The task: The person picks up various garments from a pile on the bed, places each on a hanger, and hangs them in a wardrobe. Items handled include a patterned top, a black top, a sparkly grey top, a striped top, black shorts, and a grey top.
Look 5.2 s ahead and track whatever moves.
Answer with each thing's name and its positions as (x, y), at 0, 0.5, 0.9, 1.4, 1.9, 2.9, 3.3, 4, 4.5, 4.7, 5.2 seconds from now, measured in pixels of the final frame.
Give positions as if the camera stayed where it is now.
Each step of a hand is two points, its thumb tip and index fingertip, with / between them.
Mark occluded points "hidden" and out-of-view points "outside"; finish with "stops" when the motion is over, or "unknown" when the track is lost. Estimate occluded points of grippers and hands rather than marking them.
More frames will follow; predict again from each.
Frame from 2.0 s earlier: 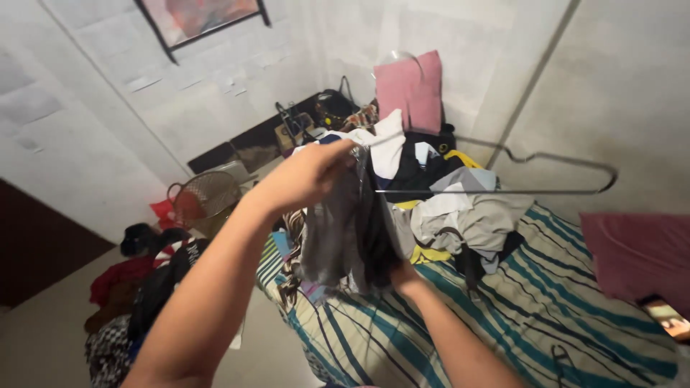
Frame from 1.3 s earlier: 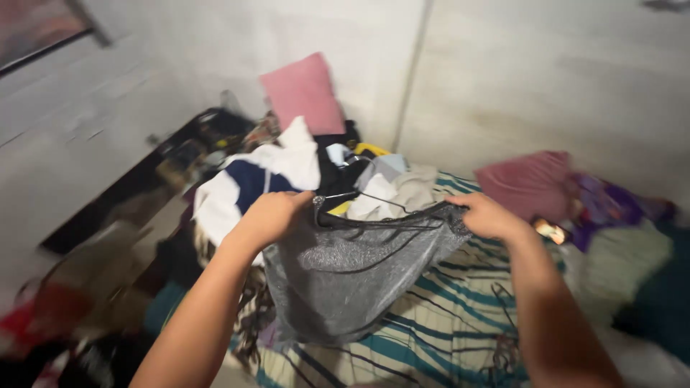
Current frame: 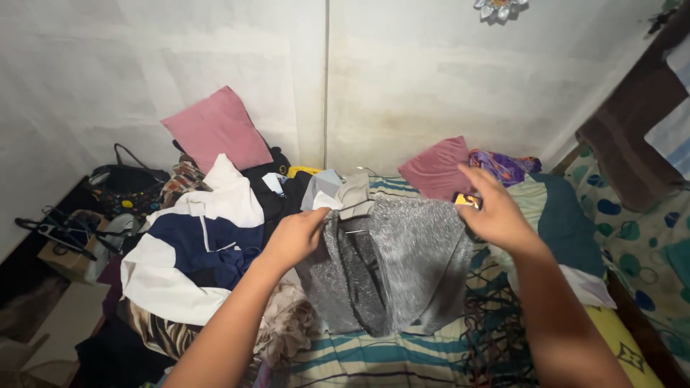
sparkly grey top: (388, 264) (380, 270) (372, 264) (376, 255) (362, 249) (367, 265) (367, 262) (343, 270) (345, 271) (345, 263) (352, 283)
black hanger with metal hook: (361, 207) (348, 202) (353, 207) (361, 194) (364, 201) (353, 194) (342, 199) (332, 194) (349, 207) (336, 195) (354, 244)
left hand: (322, 225)/(328, 210) (302, 224)/(308, 210) (295, 233)/(308, 210) (304, 229)/(315, 203) (305, 230)/(318, 203) (309, 226)/(315, 211) (300, 226)/(306, 212) (285, 221)/(296, 206) (299, 229)/(306, 219) (288, 222)/(295, 207) (301, 267)/(308, 254)
right hand: (458, 209)/(450, 171) (454, 217)/(446, 208) (486, 186)/(475, 180) (435, 206)/(458, 177) (431, 204)/(434, 189) (428, 197)/(421, 175) (450, 200)/(443, 192) (441, 187)/(438, 194) (416, 199)/(413, 196) (422, 184)/(420, 178) (430, 246)/(431, 245)

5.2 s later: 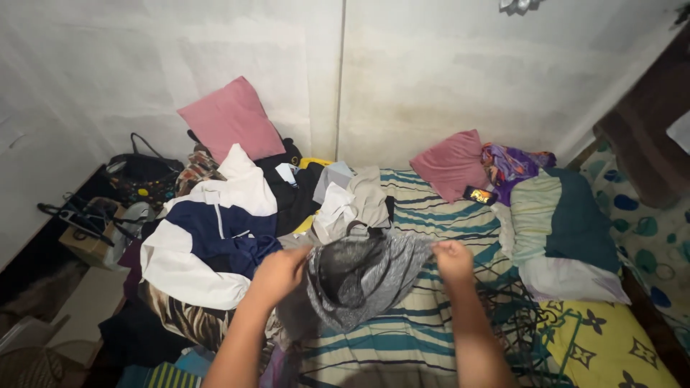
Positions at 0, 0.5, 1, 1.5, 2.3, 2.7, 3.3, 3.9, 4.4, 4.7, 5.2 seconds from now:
sparkly grey top: (354, 278) (364, 302) (354, 307) (352, 307) (360, 309) (363, 301) (365, 297) (374, 312) (417, 349) outside outside
black hanger with metal hook: (356, 239) (358, 264) (351, 253) (353, 253) (366, 249) (392, 238) (398, 238) (400, 257) (485, 341) outside hidden
left hand: (303, 261)/(310, 248) (314, 283)/(322, 272) (314, 276)/(322, 263) (305, 273)/(312, 261) (333, 260)/(334, 252) (305, 249)/(303, 248) (310, 252)/(310, 251) (366, 265)/(365, 258) (430, 301)/(431, 290) outside unknown
right hand: (435, 244)/(436, 242) (406, 266)/(393, 253) (408, 262)/(407, 238) (410, 259)/(408, 247) (390, 253)/(389, 244) (417, 247)/(417, 239) (425, 242)/(427, 236) (422, 266)/(424, 262) (498, 372)/(506, 367) outside unknown

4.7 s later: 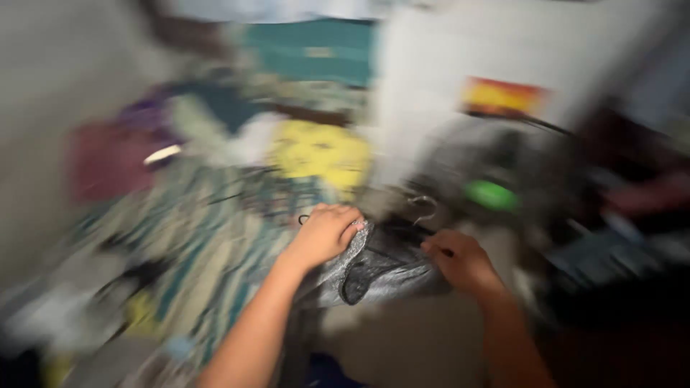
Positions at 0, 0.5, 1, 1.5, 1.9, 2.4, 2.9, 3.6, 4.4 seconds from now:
sparkly grey top: (377, 269) outside (689, 341) outside outside outside outside outside hidden
black hanger with metal hook: (408, 230) (674, 332) outside outside outside outside outside hidden hidden
left hand: (360, 228)/(357, 223) (637, 301)/(644, 301) outside outside outside outside outside outside (551, 148)/(543, 134)
right hand: (426, 243)/(428, 241) (676, 369)/(667, 353) outside outside outside outside outside outside (583, 170)/(610, 155)

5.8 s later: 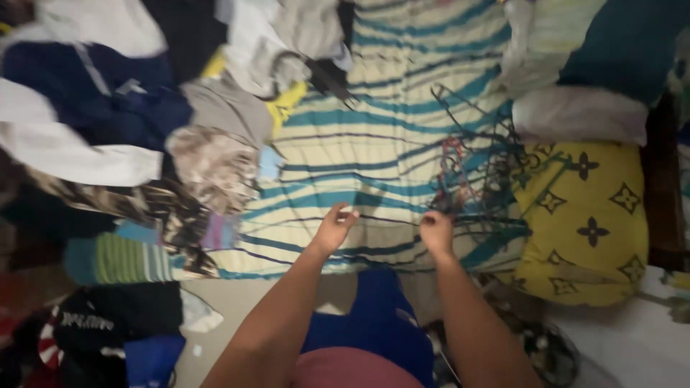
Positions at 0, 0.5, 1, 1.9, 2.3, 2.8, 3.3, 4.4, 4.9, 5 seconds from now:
blue plastic hanger: hidden hidden (312, 186) (212, 185) (208, 174) (205, 191) (245, 110) (416, 146) (345, 216) (358, 225)
brown, black and cream patterned top: (135, 205) (135, 205) (135, 205) (112, 192) (136, 224) (146, 304) (180, 285) (251, 200) (235, 208) (218, 227)
left hand: (357, 216)/(348, 207) (361, 202)/(352, 198) (269, 215)/(269, 214) (148, 181)/(143, 182) (241, 236)/(238, 235) (65, 281)/(100, 251) (169, 215)/(130, 163) (274, 104)/(278, 99) (283, 51)/(269, 54) (296, 85)/(291, 84)
right hand: (423, 219)/(423, 215) (435, 211)/(438, 201) (324, 202)/(325, 198) (203, 197)/(209, 209) (208, 194)/(212, 200) (249, 233)/(235, 218) (241, 163)/(270, 153) (403, 160)/(423, 129) (351, 207)/(347, 188) (344, 176)/(340, 162)

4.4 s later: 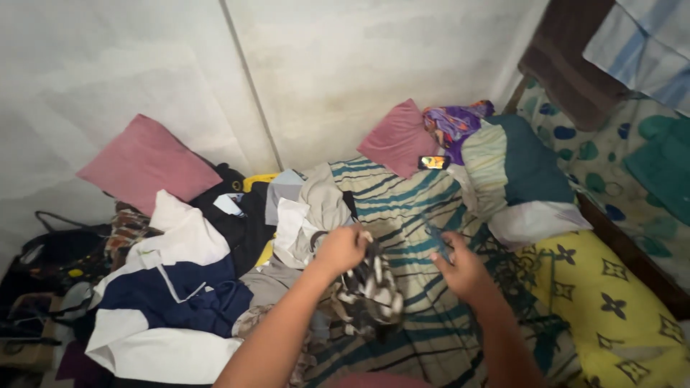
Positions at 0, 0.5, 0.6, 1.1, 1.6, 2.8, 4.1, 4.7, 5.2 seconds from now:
blue plastic hanger: (440, 246) (416, 287) (425, 288) (406, 246) (372, 265) outside hidden hidden hidden
brown, black and cream patterned top: (367, 286) (364, 286) (368, 287) (369, 309) (342, 351) outside hidden hidden hidden
left hand: (366, 239)/(364, 237) (374, 215)/(365, 217) (387, 225)/(381, 226) (378, 239)/(355, 239) (348, 278)/(331, 274) outside unknown
right hand: (436, 253)/(440, 238) (418, 280)/(412, 273) (409, 266)/(404, 261) (426, 261)/(407, 262) (410, 259)/(399, 251) unknown

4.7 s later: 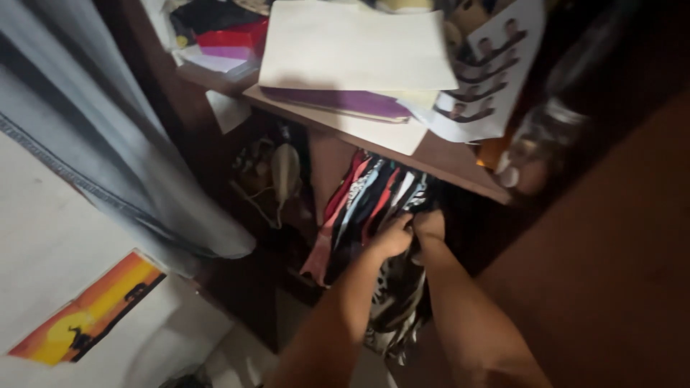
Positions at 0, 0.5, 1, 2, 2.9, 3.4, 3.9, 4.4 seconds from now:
brown, black and cream patterned top: (399, 302) (398, 284) (380, 267) (415, 274) hidden hidden hidden hidden
left hand: (411, 225)/(409, 214) (412, 225)/(409, 205) (408, 217)/(406, 200) (416, 242)/(416, 214) unknown
right hand: (422, 209)/(430, 205) (433, 222)/(419, 224) (410, 232)/(407, 223) (423, 320)/(419, 313) outside unknown

